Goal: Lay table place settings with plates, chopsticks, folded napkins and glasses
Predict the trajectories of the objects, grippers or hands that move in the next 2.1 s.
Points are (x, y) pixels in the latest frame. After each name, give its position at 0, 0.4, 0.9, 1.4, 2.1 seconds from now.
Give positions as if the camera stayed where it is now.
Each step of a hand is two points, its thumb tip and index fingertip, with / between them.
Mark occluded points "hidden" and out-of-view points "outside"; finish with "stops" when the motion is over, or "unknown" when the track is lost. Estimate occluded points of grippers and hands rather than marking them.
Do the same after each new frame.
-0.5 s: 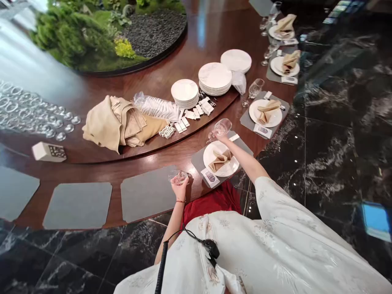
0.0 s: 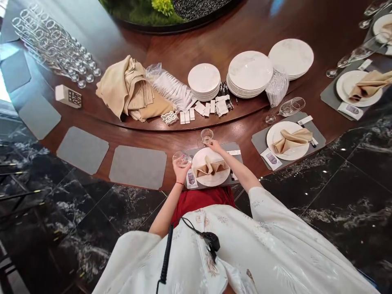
small clear glass: (181, 159) (213, 153) (222, 145) (220, 144) (219, 142)
left hand: (192, 163)/(181, 159) (218, 159)/(206, 152) (219, 153)/(215, 141) unknown

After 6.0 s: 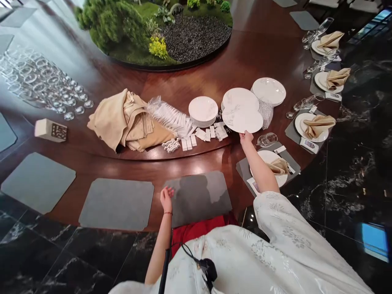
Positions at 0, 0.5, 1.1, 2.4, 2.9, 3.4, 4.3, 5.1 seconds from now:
large white dinner plate: (243, 118) (205, 191) (196, 198) stops
small white plate: (203, 109) (203, 109) (203, 109) (203, 109) (203, 109) (214, 122) (196, 193) (197, 193)
left hand: (164, 187)/(167, 187) (185, 183)/(184, 181) (183, 202)/(181, 199) (163, 167)/(161, 166) unknown
right hand: (242, 129)/(245, 126) (220, 174)/(222, 172) (211, 178)/(210, 176) (217, 179)/(217, 182) (217, 117)/(220, 121) (220, 137)/(220, 134) (203, 205)/(204, 201) (213, 196)/(214, 196)

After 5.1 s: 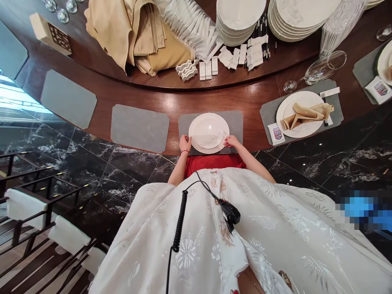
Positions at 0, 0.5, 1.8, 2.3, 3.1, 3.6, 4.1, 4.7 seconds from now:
white ceramic chopstick rest: hidden hidden (185, 70) (196, 91) (234, 123) stops
left hand: (191, 138)/(189, 137) (195, 141)/(189, 136) (192, 79)/(190, 78) (196, 96)/(194, 99) (206, 123)/(206, 123) (192, 128)/(192, 128) (198, 123)/(199, 122) (196, 123)/(196, 125)
right hand: (223, 139)/(224, 140) (224, 133)/(226, 133) (227, 134)/(227, 136) (221, 118)/(220, 120) (237, 126)/(238, 128) (237, 127)/(238, 126) unknown

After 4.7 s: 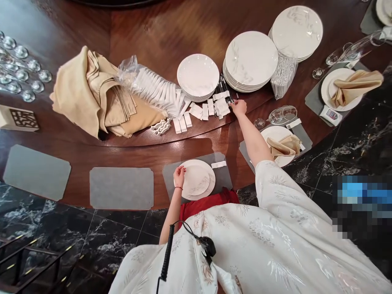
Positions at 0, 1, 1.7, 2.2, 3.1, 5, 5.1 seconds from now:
black-handled spoon: (232, 100) (222, 189) (223, 173) (219, 173) hidden (217, 177) (217, 177)
left hand: (183, 166)/(184, 167) (217, 177)/(219, 175) (206, 176)/(205, 167) (191, 181)/(186, 171) (194, 179)/(193, 172) (209, 171)/(207, 169) (207, 171)/(205, 169)
right hand: (230, 102)/(233, 105) (224, 188)/(223, 186) (221, 169)/(219, 168) (217, 169)/(218, 169) unknown

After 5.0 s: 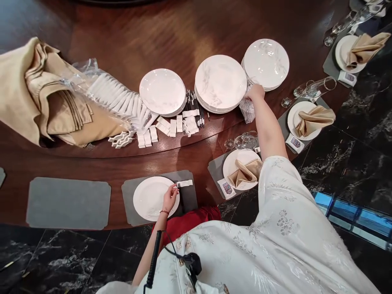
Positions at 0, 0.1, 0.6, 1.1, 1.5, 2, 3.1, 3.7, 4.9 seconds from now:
chopsticks in white paper sleeve: hidden (251, 83) (202, 181) (181, 207) (190, 198) (190, 196) (187, 203) stops
wet wipe packet with purple print: hidden hidden hidden hidden hidden hidden hidden (142, 222) (139, 209)
left hand: (177, 188)/(177, 185) (175, 189)/(175, 185) (183, 181)/(186, 177) (185, 201)/(181, 196) (169, 200)/(168, 197) (167, 199)/(167, 196) unknown

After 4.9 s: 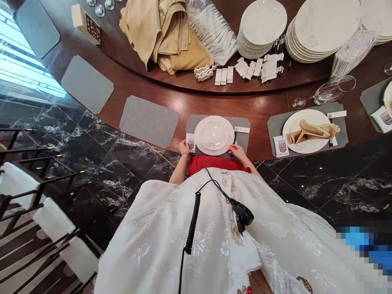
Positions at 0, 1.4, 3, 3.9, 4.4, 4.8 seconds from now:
beige cloth napkin: (142, 28) (142, 28) outside (147, 236) (197, 252) (183, 223)
left hand: (187, 143)/(188, 140) (185, 144)/(180, 140) outside unknown
right hand: (229, 147)/(228, 147) (237, 152)/(236, 152) (238, 145)/(238, 147) (181, 234)/(179, 228) (200, 228)/(199, 226) (215, 215)/(211, 212)

